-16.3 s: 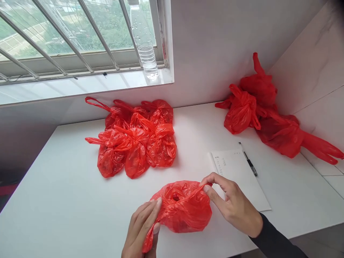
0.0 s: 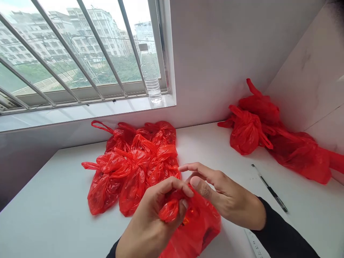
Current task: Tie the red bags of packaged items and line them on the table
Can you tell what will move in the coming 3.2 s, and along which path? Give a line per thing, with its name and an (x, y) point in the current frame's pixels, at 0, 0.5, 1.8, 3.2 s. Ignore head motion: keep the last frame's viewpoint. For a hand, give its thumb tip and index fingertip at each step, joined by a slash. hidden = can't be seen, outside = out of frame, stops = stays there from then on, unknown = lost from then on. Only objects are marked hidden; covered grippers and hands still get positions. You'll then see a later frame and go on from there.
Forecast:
red plastic bag of packaged items: (193, 224) (194, 219) (188, 243) (182, 238)
left hand: (192, 201)/(192, 201) (169, 193)/(189, 176) outside/(150, 231) (179, 251)/(176, 219)
right hand: (192, 180)/(180, 172) (187, 186)/(183, 194) (214, 219)/(211, 222) (197, 240)/(188, 222)

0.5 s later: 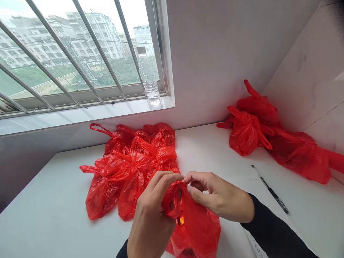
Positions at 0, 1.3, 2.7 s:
red plastic bag of packaged items: (193, 224) (189, 249) (183, 242)
left hand: (168, 197)/(188, 179) outside/(149, 236) (179, 256)/(176, 223)
right hand: (186, 189)/(182, 197) (215, 223)/(211, 226) (197, 244)/(188, 226)

